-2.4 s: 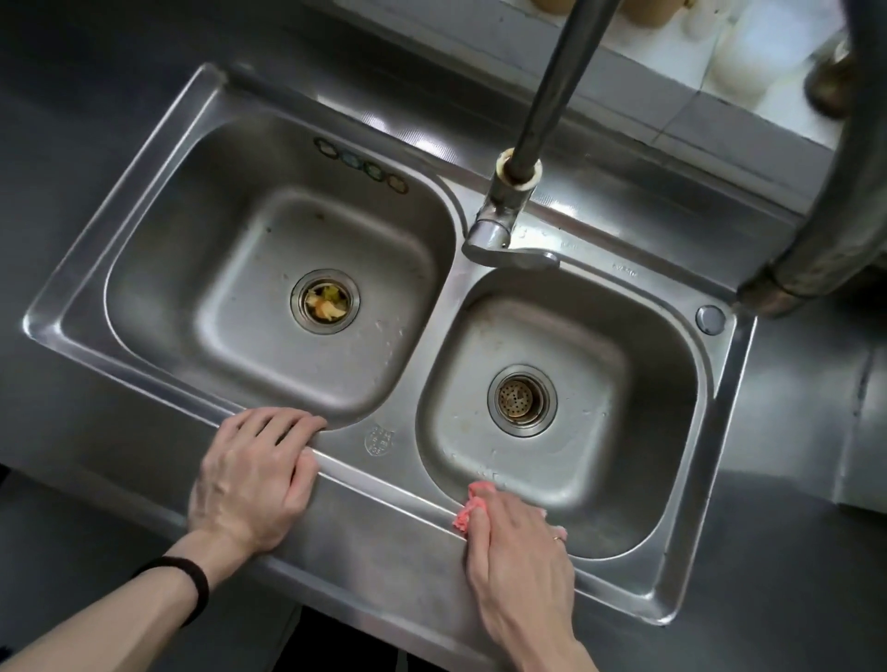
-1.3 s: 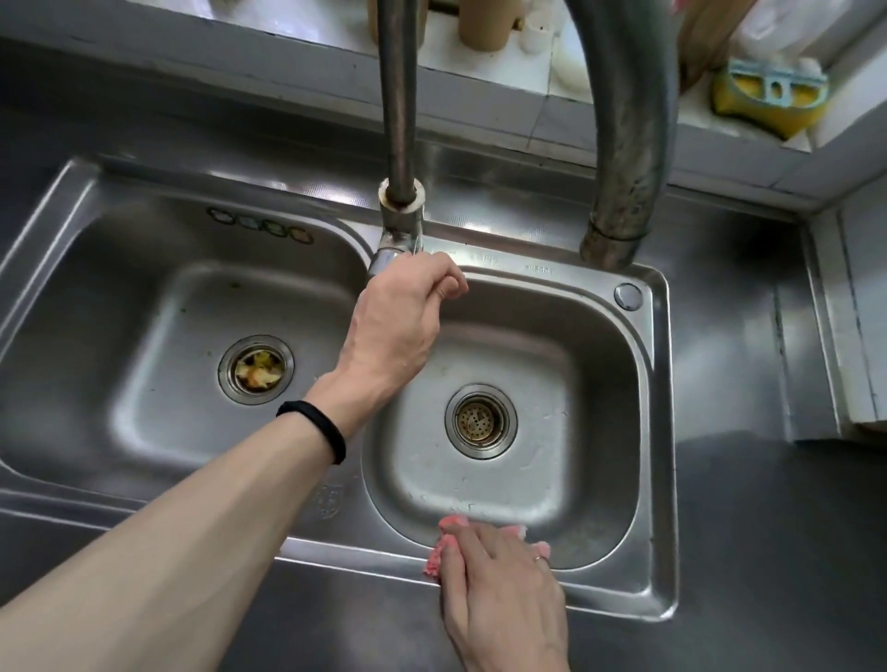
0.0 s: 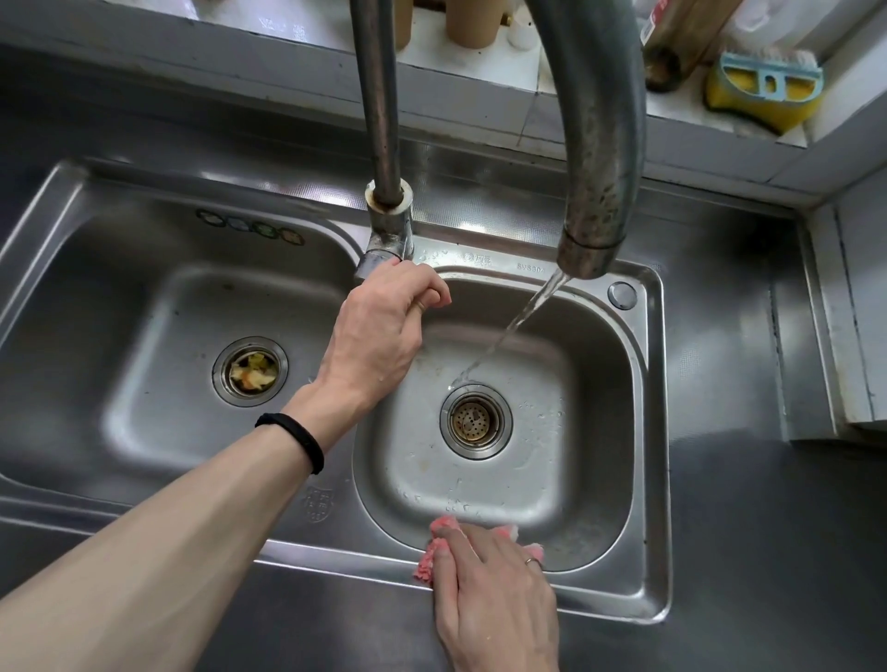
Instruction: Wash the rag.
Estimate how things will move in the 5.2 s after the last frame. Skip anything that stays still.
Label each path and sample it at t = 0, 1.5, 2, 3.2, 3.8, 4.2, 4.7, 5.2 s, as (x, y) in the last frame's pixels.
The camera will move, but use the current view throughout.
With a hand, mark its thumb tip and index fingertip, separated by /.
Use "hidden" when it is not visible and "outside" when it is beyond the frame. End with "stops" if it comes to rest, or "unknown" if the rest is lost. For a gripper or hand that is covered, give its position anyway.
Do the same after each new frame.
pink and white rag: (455, 543) (472, 459) (479, 374) (509, 355) (479, 350) (474, 353) (474, 360) (463, 367)
left hand: (422, 290)/(437, 302) (428, 292)/(448, 291) (426, 322)/(455, 298) (466, 371)/(460, 357) (493, 354)/(495, 333) (493, 363)/(498, 333) (445, 337)/(463, 352) (458, 352)/(476, 357)
right hand: (442, 556)/(432, 543) (488, 455)/(512, 460) (492, 329)/(508, 347) (585, 332)/(590, 337) (506, 339)/(496, 337) (479, 339)/(445, 339) (494, 334)/(465, 349) (468, 334)/(473, 356)

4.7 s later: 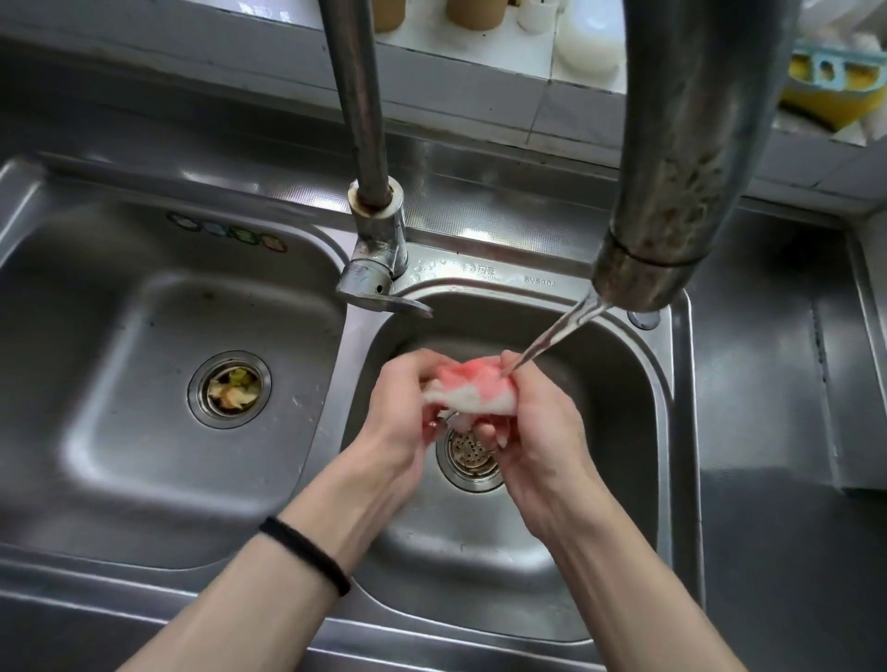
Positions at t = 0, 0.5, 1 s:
pink and white rag: (473, 389) (460, 399) (499, 434)
left hand: (441, 362)/(461, 380) (455, 377)/(476, 385) (495, 355)/(476, 402)
right hand: (497, 359)/(463, 377) (465, 365)/(471, 389) (524, 399)/(497, 427)

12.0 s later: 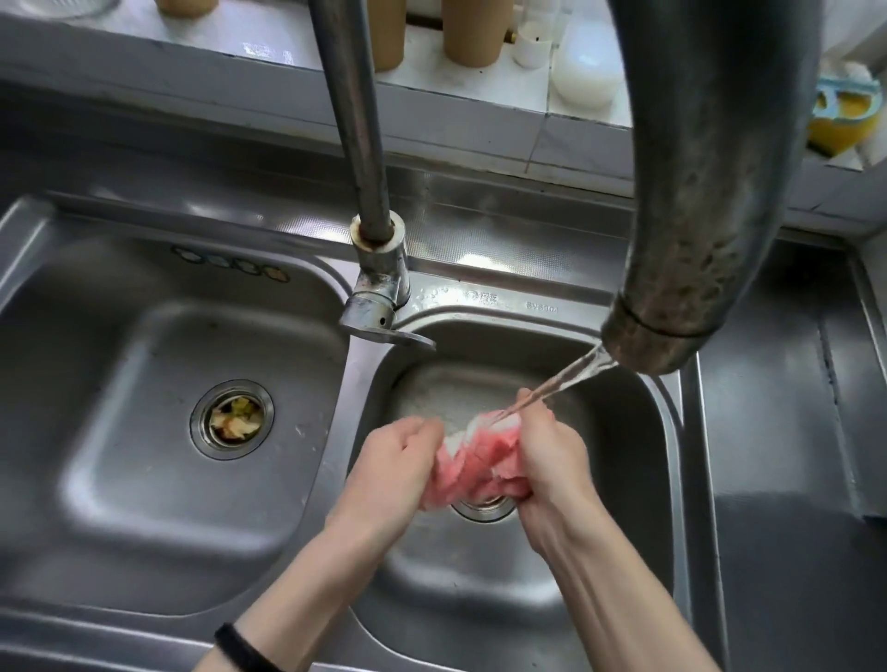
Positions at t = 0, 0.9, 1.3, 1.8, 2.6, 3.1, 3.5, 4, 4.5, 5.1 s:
pink and white rag: (478, 463) (495, 426) (492, 400) (504, 421) (540, 471) (488, 480) (487, 489) (492, 511) (496, 532) hidden
chrome faucet lever handle: (385, 328) (380, 315) (382, 295) (391, 323) stops
left hand: (436, 430)/(437, 467) (433, 347)/(433, 349) (450, 307)/(452, 319) (419, 350)/(451, 327) (493, 515)/(486, 536) (488, 432)/(513, 479) (525, 549)/(513, 532) (487, 525)/(462, 522) (471, 504)/(473, 497) (488, 561)/(499, 573)
right hand: (517, 394)/(486, 423) (498, 387)/(493, 419) (491, 369)/(498, 405) (504, 400)/(493, 409) (561, 447)/(555, 419) (463, 539)/(448, 473) (525, 570)/(494, 449) (494, 553)/(525, 537) (456, 571)/(487, 583) (502, 506)/(490, 461)

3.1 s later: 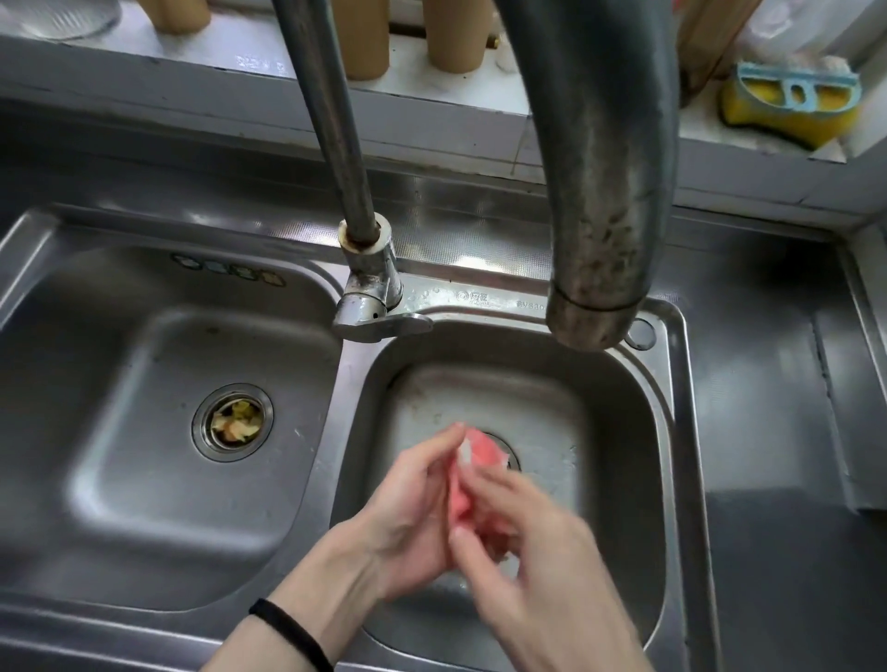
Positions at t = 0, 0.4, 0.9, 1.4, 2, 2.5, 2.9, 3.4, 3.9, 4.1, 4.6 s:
pink and white rag: (475, 475) (474, 483) (480, 506) (485, 527) hidden hidden hidden (495, 491) (482, 538) (488, 516) (485, 532)
left hand: (477, 428)/(500, 474) (510, 542)/(498, 525) (477, 521)/(451, 517) (462, 500)/(464, 493) (476, 555)/(486, 567) (469, 474)/(482, 468) unknown
right hand: (451, 533)/(435, 469) (514, 564)/(480, 443) (485, 549)/(514, 532) (444, 565)/(473, 576) (490, 501)/(477, 457) (451, 544)/(430, 510) unknown

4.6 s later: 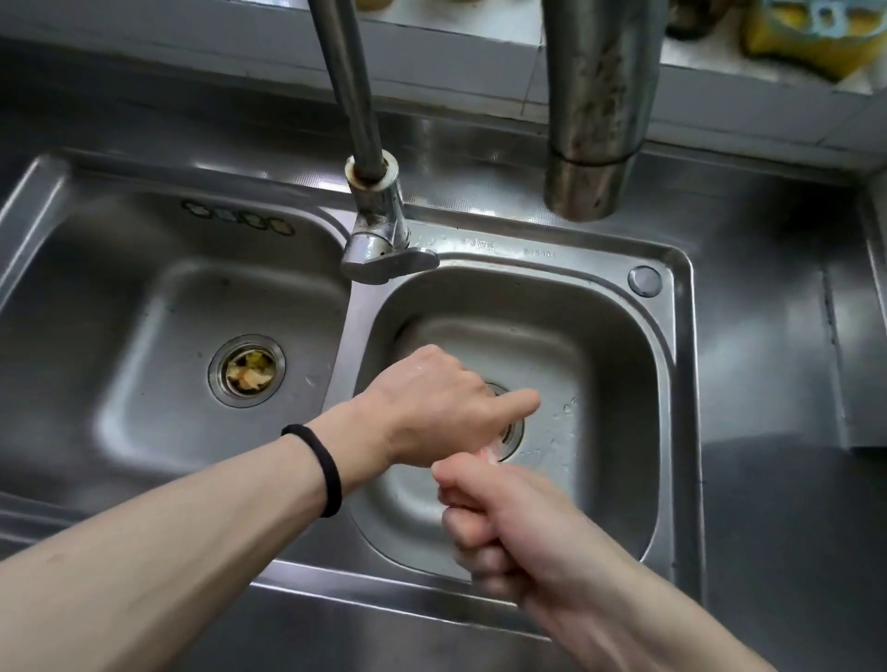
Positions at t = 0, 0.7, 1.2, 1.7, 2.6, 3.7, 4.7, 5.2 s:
pink and white rag: (486, 454) (513, 407) (510, 416) (535, 403) hidden hidden hidden hidden
left hand: (496, 426)/(497, 412) (548, 465)/(511, 398) (456, 407)/(465, 376) (378, 361)/(382, 324) unknown
right hand: (429, 476)/(474, 511) (511, 417)/(556, 403) (611, 419)/(612, 440) (740, 437)/(765, 453) unknown

